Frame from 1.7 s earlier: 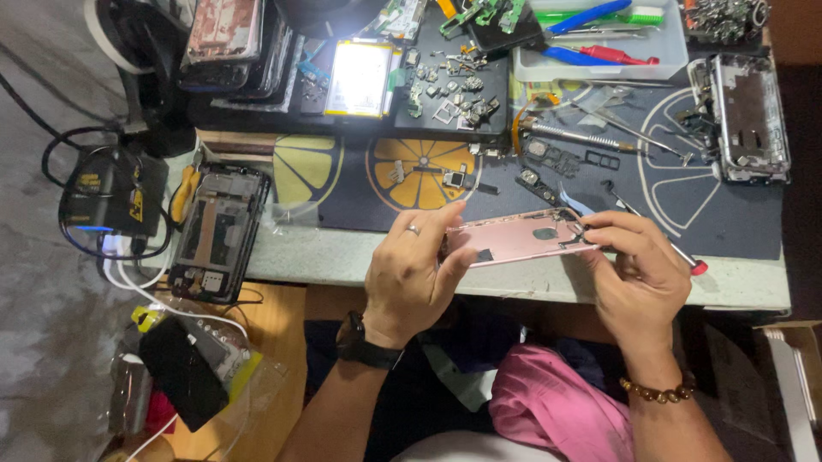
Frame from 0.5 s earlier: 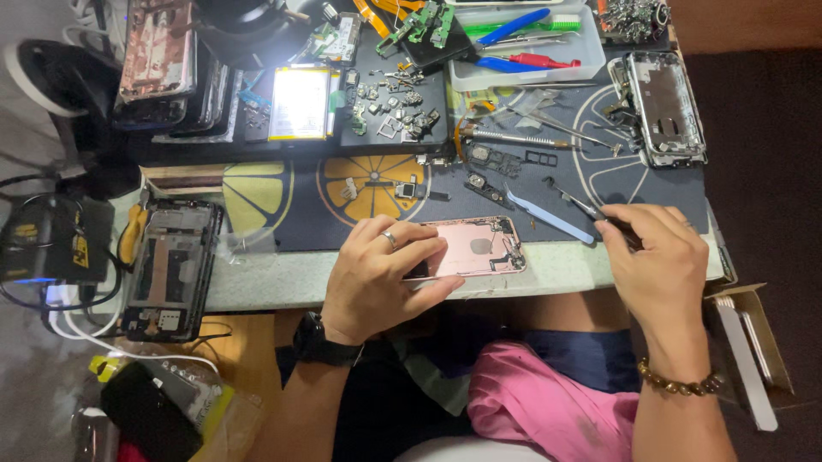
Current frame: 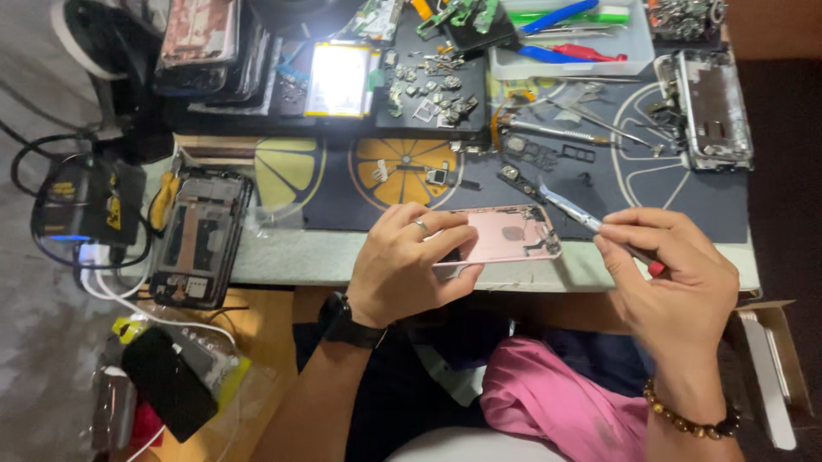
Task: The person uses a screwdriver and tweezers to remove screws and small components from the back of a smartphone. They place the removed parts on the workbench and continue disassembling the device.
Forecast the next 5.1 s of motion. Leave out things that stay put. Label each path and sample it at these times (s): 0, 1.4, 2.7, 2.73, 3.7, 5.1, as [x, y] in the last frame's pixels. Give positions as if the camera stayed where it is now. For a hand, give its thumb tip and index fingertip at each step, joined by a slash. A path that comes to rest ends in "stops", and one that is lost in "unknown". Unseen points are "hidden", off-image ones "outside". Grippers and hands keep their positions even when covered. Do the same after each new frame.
silver screwdriver with red cap: [606, 232] [545, 241] [541, 246] [542, 246] [529, 237] [534, 238]
right hand: [606, 242]/[612, 229] [529, 235]/[544, 225] [523, 245]/[542, 251] [522, 247]/[541, 251] [523, 248]/[527, 229] [529, 244]/[525, 224]

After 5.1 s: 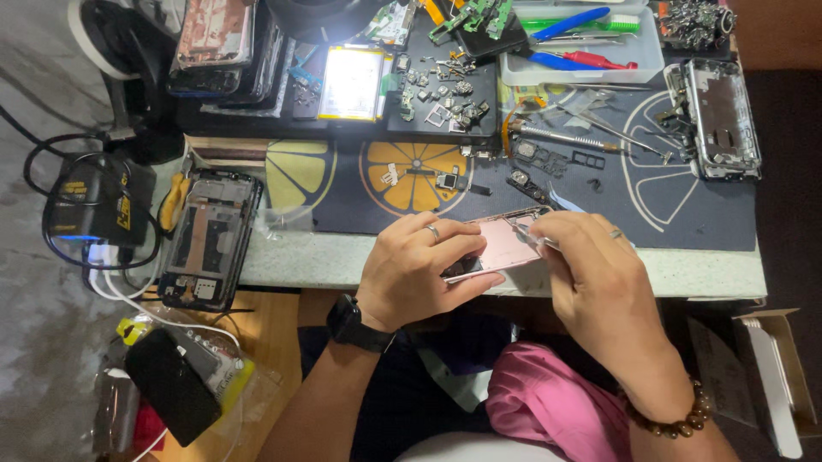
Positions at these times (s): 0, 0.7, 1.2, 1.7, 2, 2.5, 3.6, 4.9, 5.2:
silver screwdriver with red cap: [547, 244] [580, 242] [592, 246] [582, 246] [580, 246] [573, 243] [568, 236] [573, 233] [576, 234]
right hand: [542, 250]/[539, 230] [571, 242]/[573, 233] [580, 244]/[592, 236] [568, 244]/[576, 236] [566, 246]/[573, 236] [559, 243]/[575, 241] [559, 241]/[558, 224] [560, 238]/[574, 218] [562, 233]/[572, 222]

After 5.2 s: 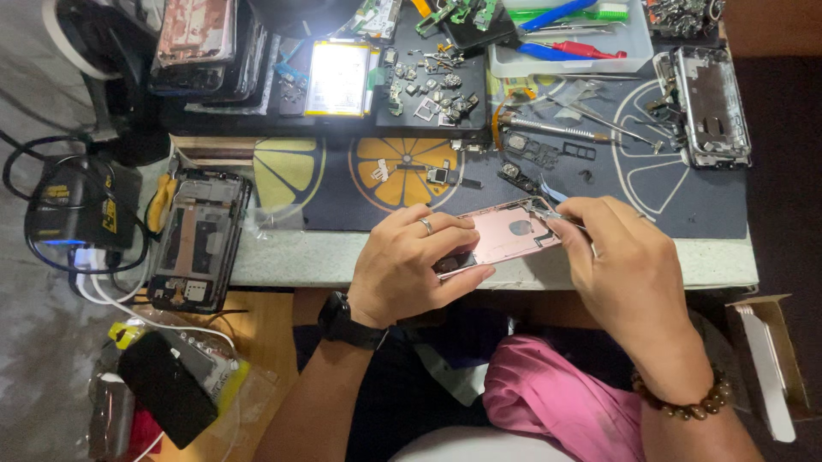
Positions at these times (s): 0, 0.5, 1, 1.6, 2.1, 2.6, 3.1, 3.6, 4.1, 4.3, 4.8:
silver screwdriver with red cap: [570, 225] [571, 225] [592, 238] [585, 244] [588, 248] [585, 250] [571, 239] [562, 235] [580, 245] [588, 238] [604, 237]
left hand: [487, 273]/[471, 244] [488, 275]/[471, 248] [484, 289]/[476, 246] [504, 237]/[501, 221] [504, 240]/[502, 236] [522, 168]/[516, 170] [491, 210]/[491, 206] [485, 218]/[489, 210] [503, 224]/[500, 220] [512, 185]/[507, 184] [502, 195]/[497, 194]
right hand: [556, 224]/[566, 212] [561, 229]/[566, 214] [581, 241]/[591, 228] [577, 251]/[588, 237] [581, 255]/[592, 239] [577, 259]/[587, 243] [563, 240]/[571, 231] [557, 241]/[566, 231] [571, 246]/[584, 235] [581, 239]/[597, 229] [596, 238]/[613, 234]

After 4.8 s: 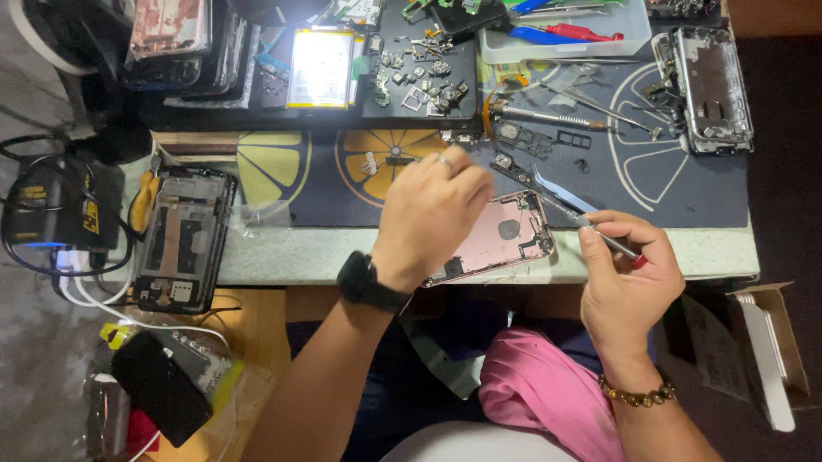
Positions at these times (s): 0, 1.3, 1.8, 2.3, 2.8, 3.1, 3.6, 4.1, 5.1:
pink phone back housing: [483, 237] [494, 261] [494, 261] [493, 259] [456, 233] [450, 231] stops
silver screwdriver with red cap: [595, 230] [569, 239] [571, 235] [581, 231] [553, 187] [541, 177] [528, 180] [527, 168] [520, 173]
left hand: [489, 189]/[484, 188] [473, 238]/[463, 239] [473, 239]/[461, 240] [471, 238]/[464, 234] [454, 217]/[461, 198] [494, 265]/[478, 228] stops
right hand: [586, 231]/[603, 227] [556, 237]/[568, 229] [557, 230]/[565, 225] [565, 224]/[578, 216] [545, 193]/[550, 168] [524, 191]/[527, 161] [519, 190]/[519, 170] [504, 181]/[533, 165] [496, 176]/[520, 144]

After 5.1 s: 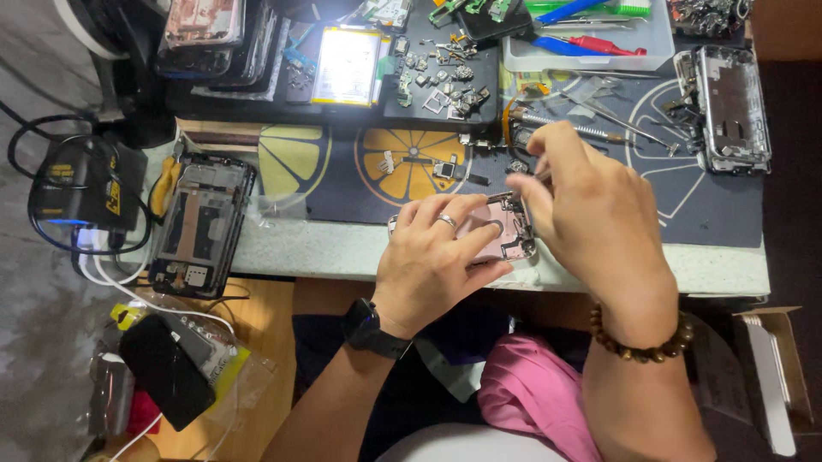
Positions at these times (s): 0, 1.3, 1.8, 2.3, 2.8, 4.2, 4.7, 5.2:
silver screwdriver with red cap: [541, 178] [578, 206] [623, 203] [627, 202] [606, 206] [562, 180] [540, 172] [549, 173]
left hand: [506, 268]/[495, 232] [499, 220]/[497, 203] [513, 194]/[509, 195] [527, 148]/[516, 151] [512, 189]/[506, 189] [501, 229]/[502, 212] stops
right hand: [517, 180]/[542, 149] [561, 209]/[585, 188] [604, 196]/[641, 190] [610, 198]/[651, 193] [591, 202]/[627, 194] [537, 183]/[566, 168] [526, 182]/[534, 154] [541, 184]/[540, 155]

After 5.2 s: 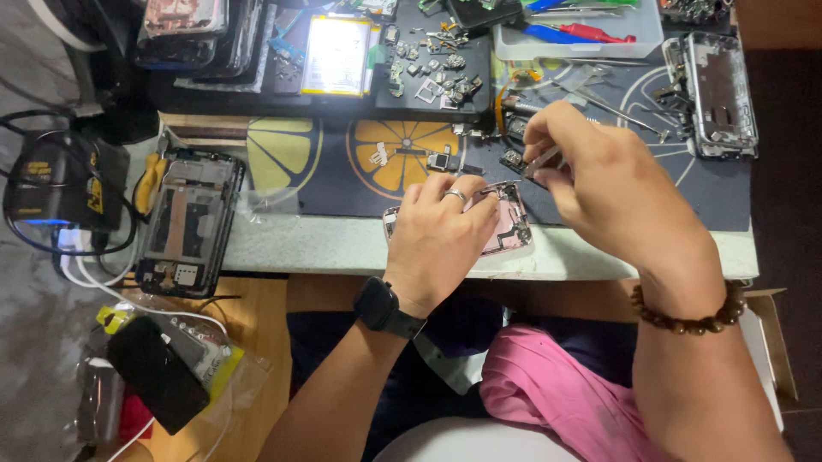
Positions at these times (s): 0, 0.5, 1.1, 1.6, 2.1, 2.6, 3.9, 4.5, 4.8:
silver screwdriver with red cap: [543, 159] [554, 162] [550, 166] [567, 173] [588, 198] [577, 197] [584, 202] [584, 203] [590, 207]
left hand: [492, 217]/[490, 203] [495, 219]/[495, 198] [492, 216]/[496, 198] [482, 212]/[491, 205] [501, 202]/[501, 186] [502, 208]/[499, 192] [497, 195]/[497, 185] [502, 198]/[506, 182] [516, 193]/[513, 189]
right hand: [535, 170]/[534, 141] [546, 169]/[560, 133] [523, 171]/[554, 142] [542, 181]/[574, 150] [579, 200]/[611, 186] [567, 203]/[595, 193] [575, 197]/[595, 197] [575, 199]/[597, 198] [578, 203]/[603, 202]

